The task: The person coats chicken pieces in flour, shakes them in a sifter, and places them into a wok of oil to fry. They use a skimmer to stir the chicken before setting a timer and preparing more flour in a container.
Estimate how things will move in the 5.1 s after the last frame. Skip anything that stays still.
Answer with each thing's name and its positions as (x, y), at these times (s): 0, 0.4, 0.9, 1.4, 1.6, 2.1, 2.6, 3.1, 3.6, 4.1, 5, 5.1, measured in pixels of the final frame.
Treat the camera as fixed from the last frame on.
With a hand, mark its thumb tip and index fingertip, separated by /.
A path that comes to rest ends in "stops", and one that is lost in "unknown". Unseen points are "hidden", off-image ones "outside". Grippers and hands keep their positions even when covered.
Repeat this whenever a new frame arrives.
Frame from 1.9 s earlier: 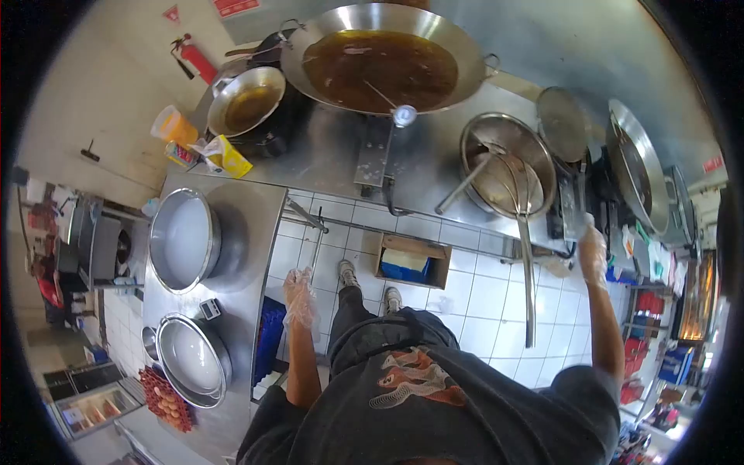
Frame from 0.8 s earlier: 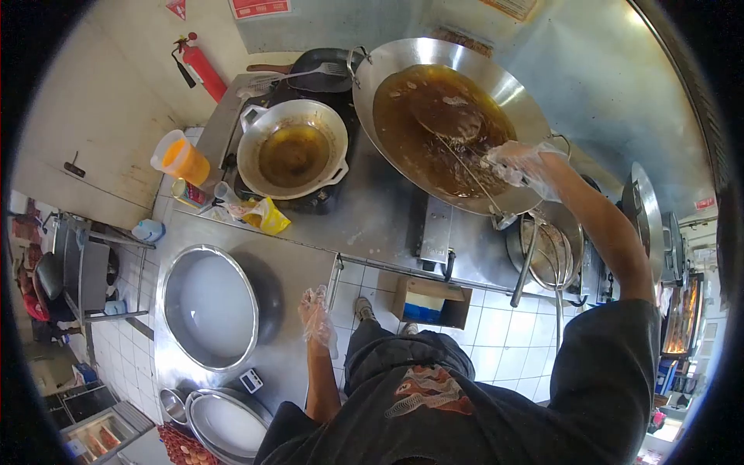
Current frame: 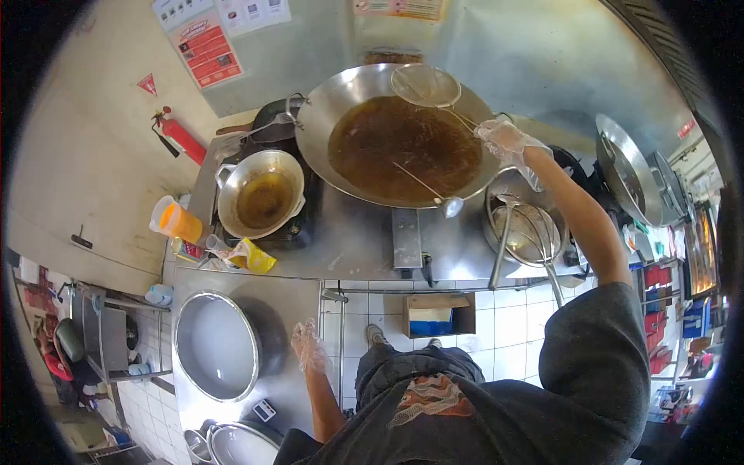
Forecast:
round fine-mesh skimmer: (428, 87) (518, 134) (540, 226) hidden hidden hidden hidden hidden hidden hidden hidden hidden
left hand: (310, 322)/(311, 326) (388, 347)/(384, 358) (448, 386)/(441, 393) (423, 425)/(420, 429) (411, 435)/(408, 437) (379, 446)/(380, 451) (368, 416)/(369, 426) (373, 409)/(376, 417) (375, 399)/(377, 408) (370, 422)/(377, 425) outside outside
right hand: (481, 138)/(480, 139) (579, 196)/(571, 185) (587, 262)/(588, 249) (525, 236)/(530, 218) (463, 209)/(471, 185) (458, 212)/(469, 183) (445, 255)/(454, 235) (403, 270)/(402, 271) (402, 273)/(398, 277) (399, 280)/(393, 280) outside outside

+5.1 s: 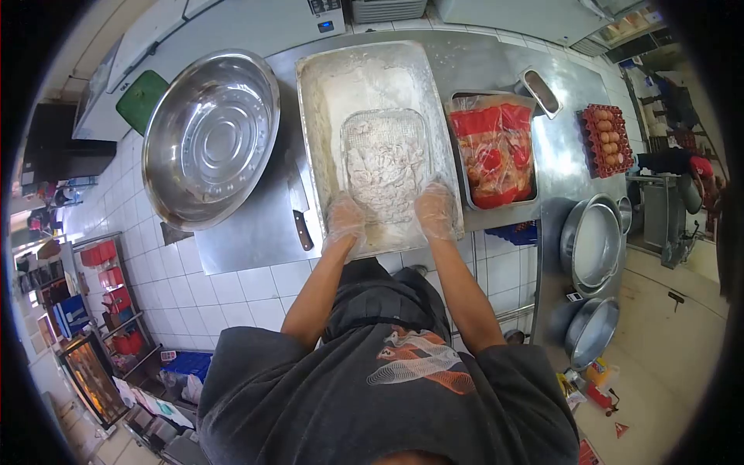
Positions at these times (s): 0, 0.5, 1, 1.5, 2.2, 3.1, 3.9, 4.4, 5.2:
rectangular wire sifter basket: (385, 165) (385, 170) (382, 156) (379, 158) (378, 150) (378, 149) (500, 229) outside outside
batch of floured chicken pieces: (385, 173) (385, 185) (384, 172) (383, 177) (378, 156) (380, 155) (495, 226) outside (508, 459)
left hand: (356, 204)/(349, 205) (347, 203)/(343, 200) (350, 203)/(339, 199) (337, 191)/(331, 189) (337, 176)/(329, 174) (335, 187)/(326, 184) (367, 162)/(369, 164) (502, 283)/(498, 277) (527, 366)/(522, 362)
right hand: (426, 192)/(430, 190) (436, 189)/(441, 186) (435, 172)/(439, 165) (432, 173)/(435, 166) (427, 151)/(433, 145) (432, 152)/(436, 153) (511, 281)/(524, 280) outside outside

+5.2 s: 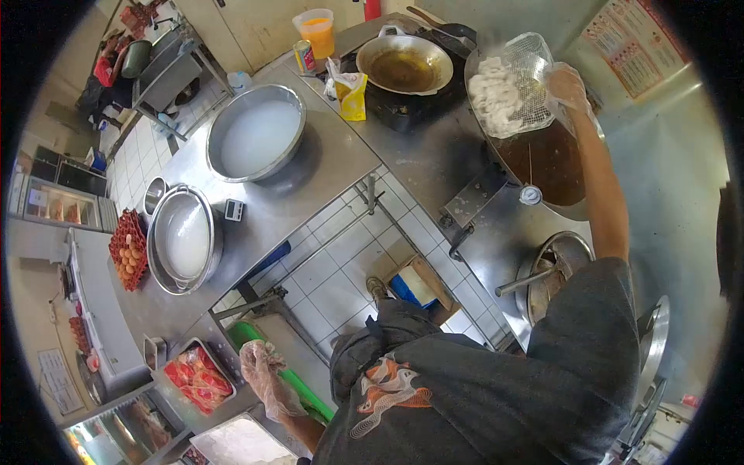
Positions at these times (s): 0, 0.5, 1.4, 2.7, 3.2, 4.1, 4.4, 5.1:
batch of floured chicken pieces: (496, 96) (498, 108) (489, 134) hidden hidden hidden hidden hidden
left hand: (259, 346)/(263, 348) (271, 352)/(274, 353) (266, 387)/(270, 386) outside outside (289, 458)/(244, 450) (283, 428)/(268, 425) (250, 280)/(244, 281)
right hand: (551, 78)/(555, 79) (539, 66)/(539, 63) (494, 119)/(492, 110) (367, 441)/(365, 437) (381, 458)/(377, 454) (331, 404)/(328, 369) (316, 358)/(325, 352) (225, 205)/(228, 201)

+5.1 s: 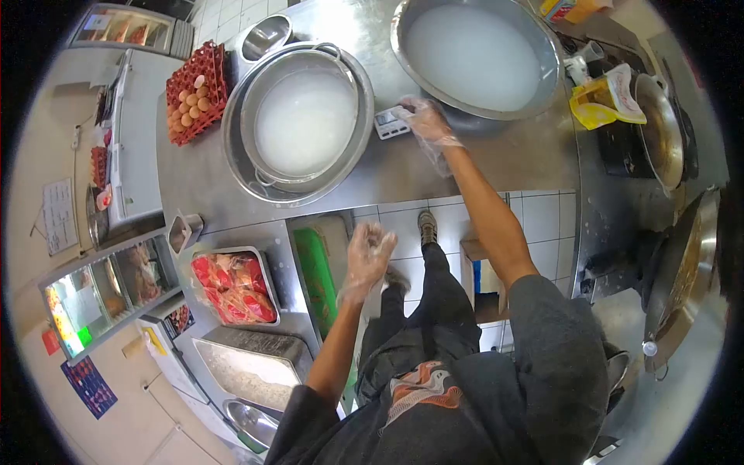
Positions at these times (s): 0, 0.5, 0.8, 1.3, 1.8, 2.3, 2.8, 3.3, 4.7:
small white digital timer: (393, 122) (414, 190) (411, 202) (421, 218) (434, 213) (446, 208) (412, 196) (249, 197) hidden
left hand: (392, 239)/(379, 231) (408, 206)/(398, 190) (407, 223)/(400, 206) (415, 245)/(405, 221) (430, 240)/(419, 217) (446, 235)/(434, 216) (403, 228)/(396, 205) (212, 212)/(215, 202) (244, 218)/(218, 204)
right hand: (397, 113)/(397, 107) (431, 184)/(429, 166) (423, 226)/(434, 182) (424, 251)/(442, 205) (439, 249)/(457, 202) (459, 245)/(472, 200) (414, 225)/(423, 178) (230, 215)/(214, 186) (490, 351)/(517, 328)

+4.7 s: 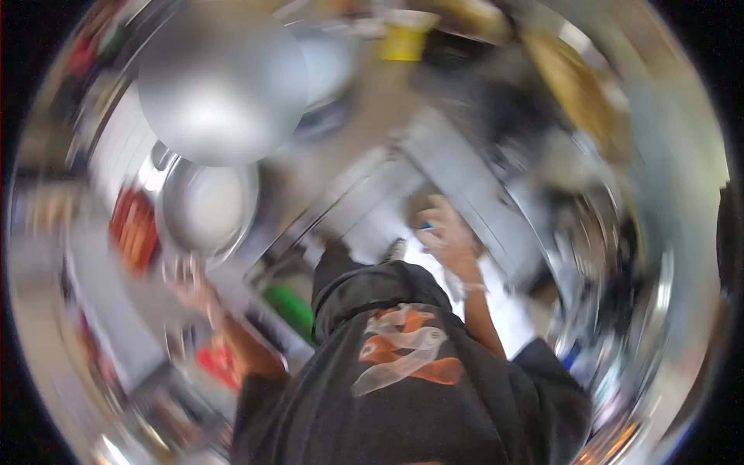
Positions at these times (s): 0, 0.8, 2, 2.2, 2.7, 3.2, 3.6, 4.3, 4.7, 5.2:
round fine-mesh skimmer: hidden (625, 272) (620, 237) (643, 229) (659, 135) (650, 144) (643, 116) (627, 83) (576, 67) (566, 35)
black burner control knob: (499, 160) (499, 160) (499, 160) (499, 160) (499, 164) (496, 165) (490, 172) (499, 166) stops
left hand: (196, 257)/(177, 259) (454, 221)/(459, 175) (400, 212)/(393, 185) (424, 201)/(420, 186) (499, 161)/(499, 172) (497, 157)/(502, 166) (490, 172)/(490, 176) (502, 159)/(506, 168) (507, 164)/(504, 167) (505, 157)/(506, 161)
right hand: (426, 239)/(433, 207) (597, 244)/(595, 255) (610, 315)/(613, 312) (625, 317)/(630, 310) (673, 232)/(673, 231) (670, 252)/(670, 245) (675, 225)/(675, 219) (663, 180)/(663, 180) (634, 183)/(634, 166) (617, 109)/(606, 87)

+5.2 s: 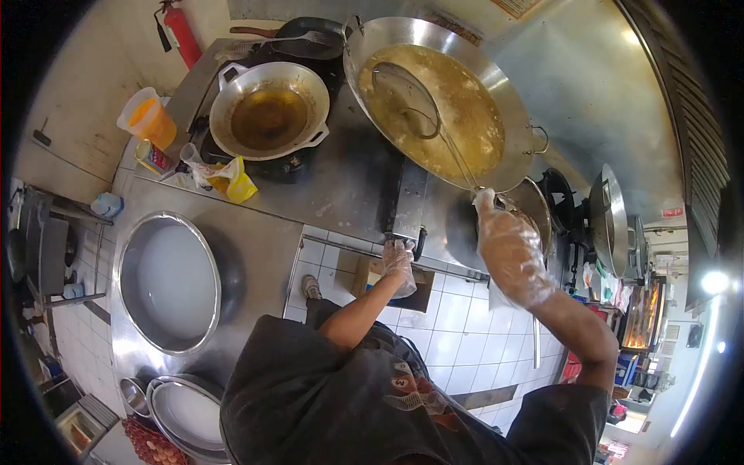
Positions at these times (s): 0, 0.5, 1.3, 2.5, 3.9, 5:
round fine-mesh skimmer: (408, 102) (440, 72) (512, 112) (507, 109) (467, 86) (512, 101)
right hand: (516, 213)/(493, 189) (498, 144)/(504, 149) (533, 179)/(532, 173) (558, 172)/(558, 165) (542, 179)/(542, 179) (568, 197)/(573, 202)

